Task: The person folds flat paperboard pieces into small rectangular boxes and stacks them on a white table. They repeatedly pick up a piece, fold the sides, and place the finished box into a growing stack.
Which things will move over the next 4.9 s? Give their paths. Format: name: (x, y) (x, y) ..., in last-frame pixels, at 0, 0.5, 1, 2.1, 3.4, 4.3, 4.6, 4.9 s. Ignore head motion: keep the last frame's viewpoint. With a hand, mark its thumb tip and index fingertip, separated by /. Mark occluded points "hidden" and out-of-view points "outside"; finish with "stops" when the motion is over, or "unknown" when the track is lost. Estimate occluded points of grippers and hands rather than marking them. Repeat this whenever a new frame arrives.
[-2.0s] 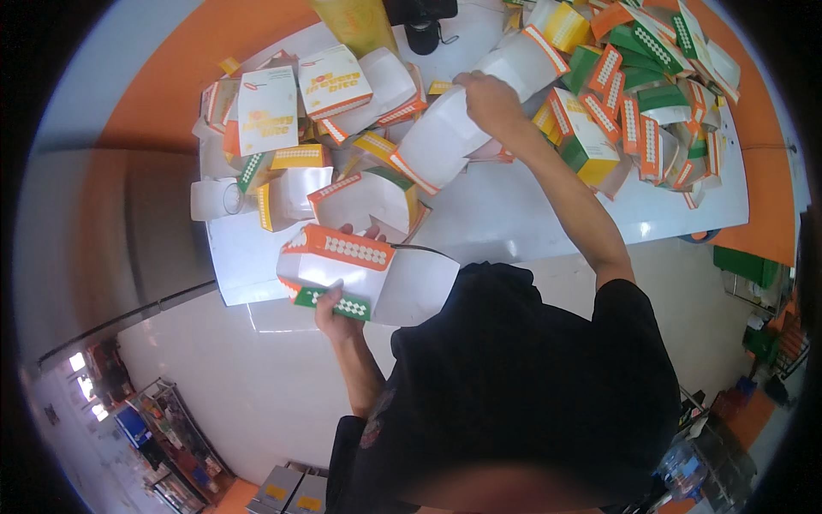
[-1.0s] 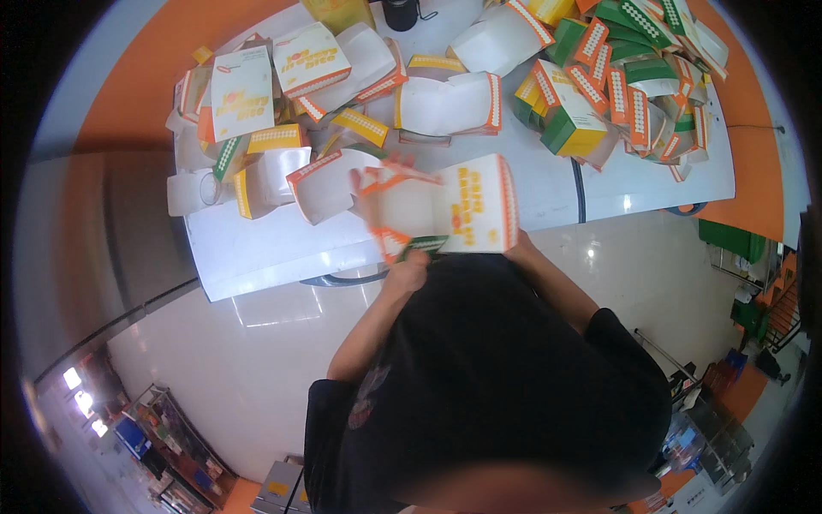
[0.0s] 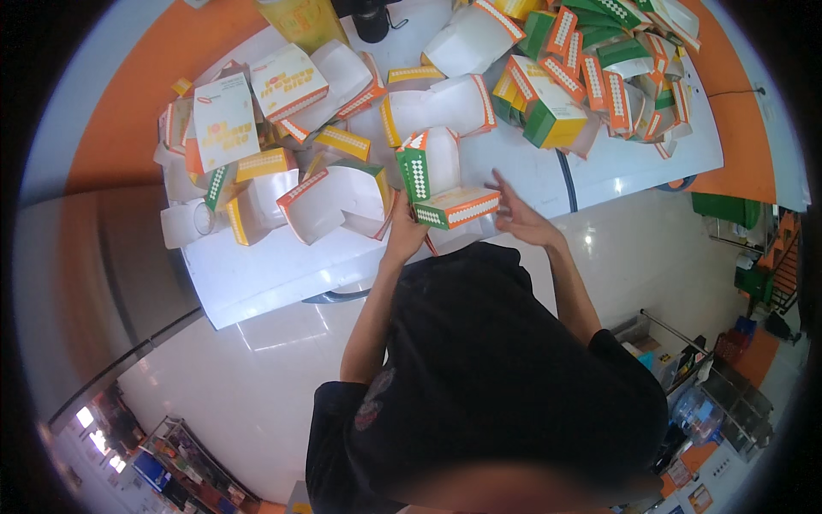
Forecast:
stack of nested green and orange boxes: (433, 173) (448, 190) (451, 217) (432, 213) (411, 166) (403, 154) (412, 154) (416, 144)
green and orange clamshell box: (441, 111) (441, 111) (441, 111) (477, 112) (597, 220) (478, 258) (665, 240) (718, 241)
left hand: (442, 215)/(424, 182) (445, 240)/(427, 192) (440, 194)/(430, 193) (371, 175)/(402, 179) (336, 155)/(377, 158) (339, 125)/(366, 123) (331, 106)/(366, 111) (328, 95)/(369, 103)
right hand: (487, 219)/(495, 170) (504, 172)/(463, 147) (474, 168)/(475, 194) (521, 96)/(532, 87) (584, 225)/(605, 230) (504, 256)/(515, 240) (636, 269)/(662, 267) (671, 248)/(697, 246)

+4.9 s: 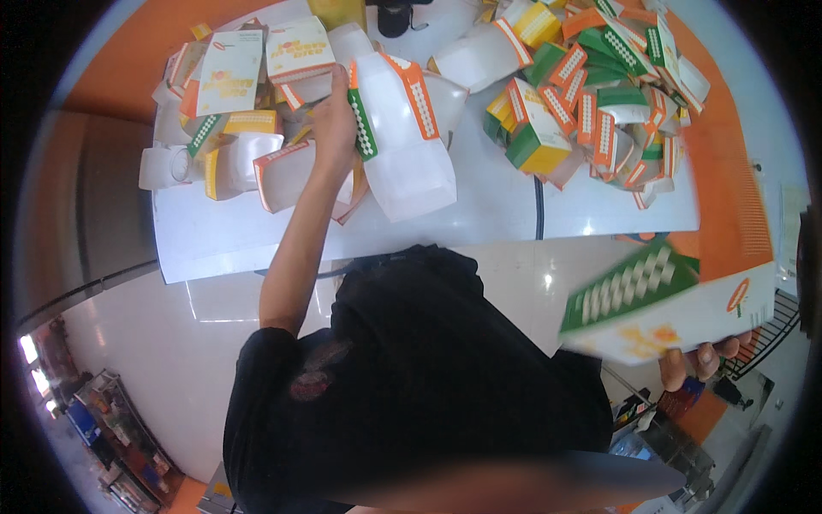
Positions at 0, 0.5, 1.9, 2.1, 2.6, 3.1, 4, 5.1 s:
stack of nested green and orange boxes: (402, 135) (405, 146) (429, 187) (428, 210) (426, 204) (425, 199) (418, 200) (406, 192)
green and orange clamshell box: (681, 270) (433, 229) (431, 218) (431, 191) hidden hidden hidden hidden
green and orange clamshell box: (444, 100) (444, 100) (444, 100) (444, 100) (444, 100) (444, 100) (434, 114) (651, 246)
left hand: (334, 68)/(369, 87) (358, 103)/(389, 122) (428, 225)/(410, 169) (413, 209)/(413, 175) (425, 163)/(424, 159) (418, 156)/(419, 163) (405, 187)/(404, 195) (378, 170)/(379, 166)
right hand: (632, 274)/(658, 277) (441, 231)/(453, 218) (444, 239)/(471, 160) (441, 193)/(450, 170) (448, 169)/(451, 176) (452, 154)/(449, 179) (454, 132)/(462, 136) (584, 189)/(590, 166)

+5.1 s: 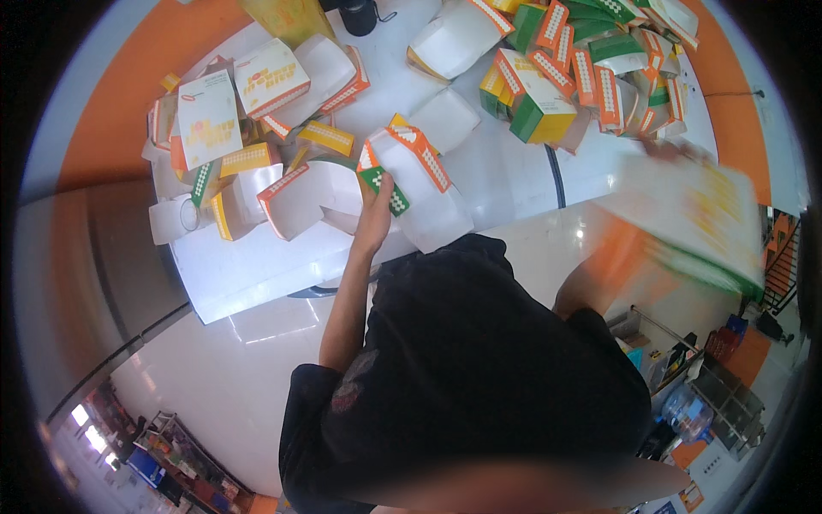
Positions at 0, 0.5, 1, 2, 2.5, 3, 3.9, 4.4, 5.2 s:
stack of nested green and orange boxes: (417, 190) (396, 137) (412, 182) (441, 173) (442, 193) (434, 198) (509, 137) (463, 160) (469, 193)
green and orange clamshell box: (674, 231) (436, 196) (444, 219) (446, 181) hidden hidden hidden hidden hidden
green, yellow and orange clamshell box: (441, 121) (441, 121) (441, 121) (441, 121) (441, 121) (441, 121) (443, 137) (416, 173) (417, 186)
left hand: (383, 175)/(384, 169) (405, 156)/(411, 172) (385, 175)/(394, 171) (452, 213)/(419, 168) (424, 153)/(417, 161) (396, 166)/(408, 163) (423, 149)/(413, 123) (424, 221)/(404, 183) (417, 161)/(419, 159)
right hand: (596, 160)/(597, 134) (451, 145)/(431, 136) (464, 188)/(456, 179) (477, 144)/(459, 120) (466, 125)/(461, 149) (450, 161)/(445, 152) (529, 140)/(513, 133) (475, 161)/(470, 156) (476, 194)/(472, 181)

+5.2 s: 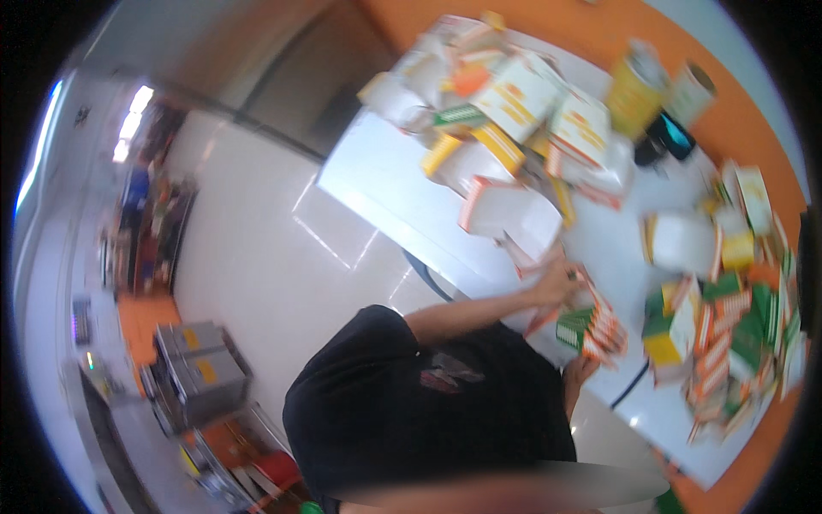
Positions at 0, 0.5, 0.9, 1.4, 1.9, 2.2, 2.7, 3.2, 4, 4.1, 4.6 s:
stack of nested green and orange boxes: (584, 337) (623, 350) (601, 318) (604, 322) (614, 331) (596, 321) (617, 321) (594, 311) (588, 325) (592, 322) (591, 319)
green, yellow and orange clamshell box: (565, 296) (581, 301) (550, 320) (547, 320) (546, 329) (585, 291) (586, 291) (572, 299) hidden hidden hidden
left hand: (587, 284)/(588, 284) (594, 265)/(595, 268) (604, 285)/(604, 292) (614, 290)/(619, 294) (613, 308)/(623, 308) (601, 271)/(606, 280) (610, 256)/(606, 274) (613, 259)/(616, 276) (597, 304)/(596, 297) (601, 310)/(599, 304) (609, 297)/(601, 300)
right hand: (588, 343)/(593, 332) (623, 349)/(626, 338) (616, 315)/(610, 306) (617, 318)/(613, 310) (624, 326)/(626, 312) (618, 328)/(618, 314) (635, 319)/(641, 301) (603, 310)/(606, 301) (638, 314)/(624, 313) (642, 310)/(621, 315) (642, 306)/(619, 303)

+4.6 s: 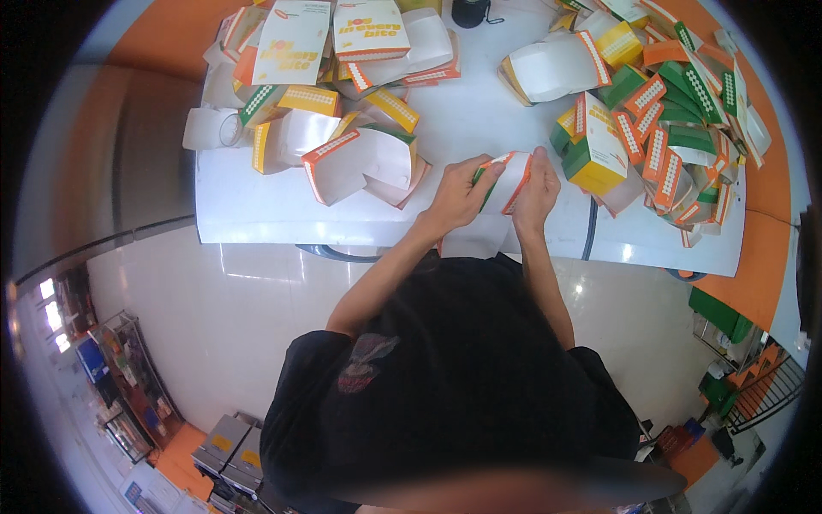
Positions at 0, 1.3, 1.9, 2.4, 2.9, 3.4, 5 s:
stack of nested green and orange boxes: (496, 197) (501, 191) (530, 216) (514, 211) (496, 189) (479, 205) (507, 201)
green and orange clamshell box: (360, 164) (405, 178) (476, 218) (456, 219) hidden hidden hidden
left hand: (496, 165)/(494, 172) (386, 160)/(371, 139) (478, 224)/(501, 182) (472, 164)/(483, 160) (470, 184)/(478, 156) (469, 174)/(475, 168) (408, 206)/(433, 187)
right hand: (542, 153)/(517, 164) (507, 168)/(492, 128) (541, 175)/(526, 166) (524, 180)/(520, 172) (514, 161)/(510, 145) (492, 178)/(499, 153) (527, 188)/(512, 187)

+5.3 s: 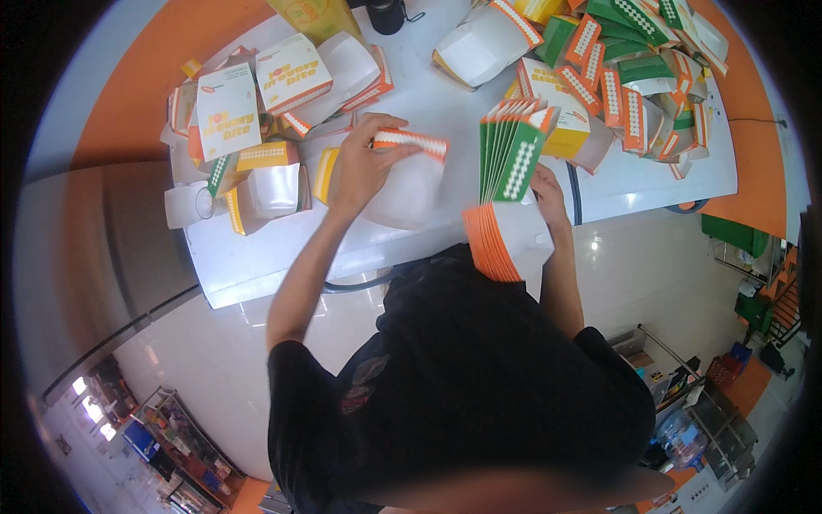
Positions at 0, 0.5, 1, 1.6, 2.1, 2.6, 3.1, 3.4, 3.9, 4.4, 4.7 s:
stack of nested green and orange boxes: (511, 195) (481, 194) (459, 187) (504, 163) (442, 199) (444, 210) (450, 207) (478, 180) (462, 182) (465, 176) (499, 179)
green and orange clamshell box: (405, 177) (440, 220) (418, 190) (443, 212) hidden hidden hidden hidden hidden hidden hidden
small yellow clamshell box: (327, 175) (327, 175) (327, 175) (327, 175) (327, 175) (327, 175) (327, 175) (344, 187) (365, 174) (381, 192) (370, 212)
left hand: (415, 151)/(401, 131) (425, 167)/(437, 152) (412, 154)/(429, 151) (431, 163)/(446, 184) (397, 159)/(423, 159) (416, 188)/(423, 181) (400, 180)/(404, 171) (339, 206)/(315, 207) (343, 193)/(317, 201) (362, 194)/(332, 161) (348, 197)/(325, 162)
right hand: (523, 168)/(504, 165) (488, 165)/(473, 172) (471, 168)/(461, 159) (519, 145)/(503, 137) (454, 187)/(458, 167) (456, 175)/(459, 175) (461, 192)/(456, 193) (487, 154)/(475, 163) (466, 153)/(455, 159) (462, 144)/(442, 158) (490, 148)/(456, 142)

